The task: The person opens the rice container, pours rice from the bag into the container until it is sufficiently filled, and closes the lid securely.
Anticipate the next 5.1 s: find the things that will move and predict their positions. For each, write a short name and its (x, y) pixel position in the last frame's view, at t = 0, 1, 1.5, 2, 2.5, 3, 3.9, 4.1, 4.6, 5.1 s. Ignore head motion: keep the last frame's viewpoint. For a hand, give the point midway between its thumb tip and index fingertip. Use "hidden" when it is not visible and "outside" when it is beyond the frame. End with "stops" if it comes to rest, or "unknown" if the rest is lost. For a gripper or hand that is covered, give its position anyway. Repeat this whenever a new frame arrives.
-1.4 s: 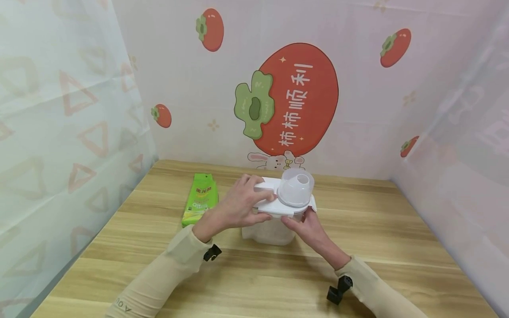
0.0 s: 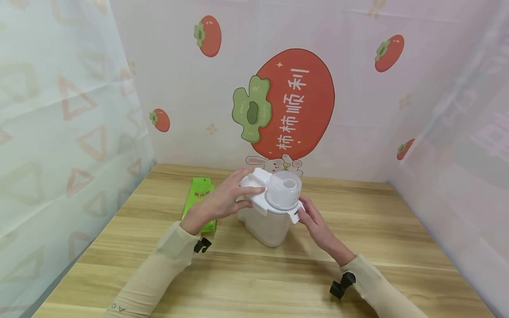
left hand: (257, 201) (270, 205) (271, 203) (270, 203) (270, 203) (268, 204) (274, 214) (273, 216) (270, 215) (263, 210)
right hand: (296, 204) (290, 208) (288, 211) (288, 210) (288, 210) (291, 209) (297, 179) (291, 179) (290, 187) (294, 190)

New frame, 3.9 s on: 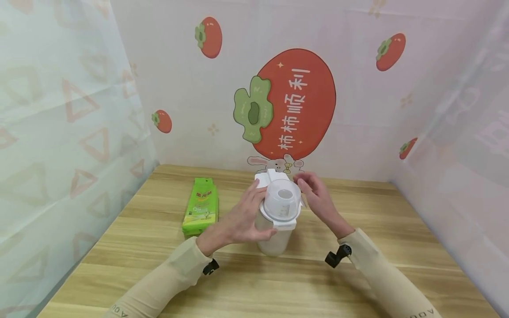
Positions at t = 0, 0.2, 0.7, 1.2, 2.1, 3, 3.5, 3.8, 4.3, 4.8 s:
left hand: (275, 214) (275, 216) (272, 215) (264, 210) (256, 197) (243, 188) (252, 192) (258, 195) stops
right hand: (298, 179) (292, 180) (292, 187) (296, 190) (296, 200) (296, 205) (297, 201) (294, 198) stops

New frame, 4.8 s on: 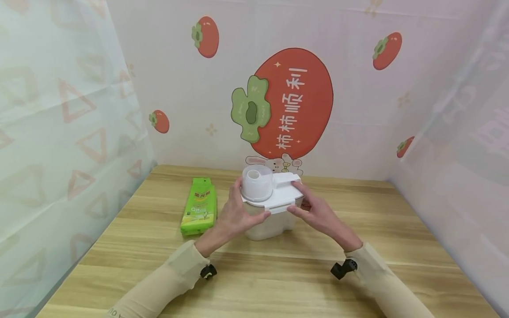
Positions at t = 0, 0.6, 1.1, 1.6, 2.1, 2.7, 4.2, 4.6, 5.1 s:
left hand: (257, 196) (257, 196) (256, 197) (257, 197) (257, 197) (256, 196) (253, 195) (250, 189) (245, 182)
right hand: (290, 197) (291, 197) (289, 198) (288, 199) (288, 199) (289, 200) (303, 185) (300, 185) (293, 192)

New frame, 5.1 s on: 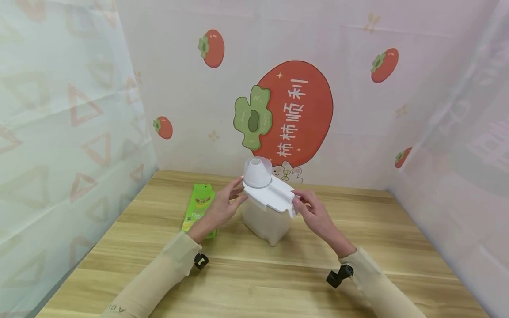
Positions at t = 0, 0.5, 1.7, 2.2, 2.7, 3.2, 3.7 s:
left hand: (246, 188) (252, 201) (278, 214) stops

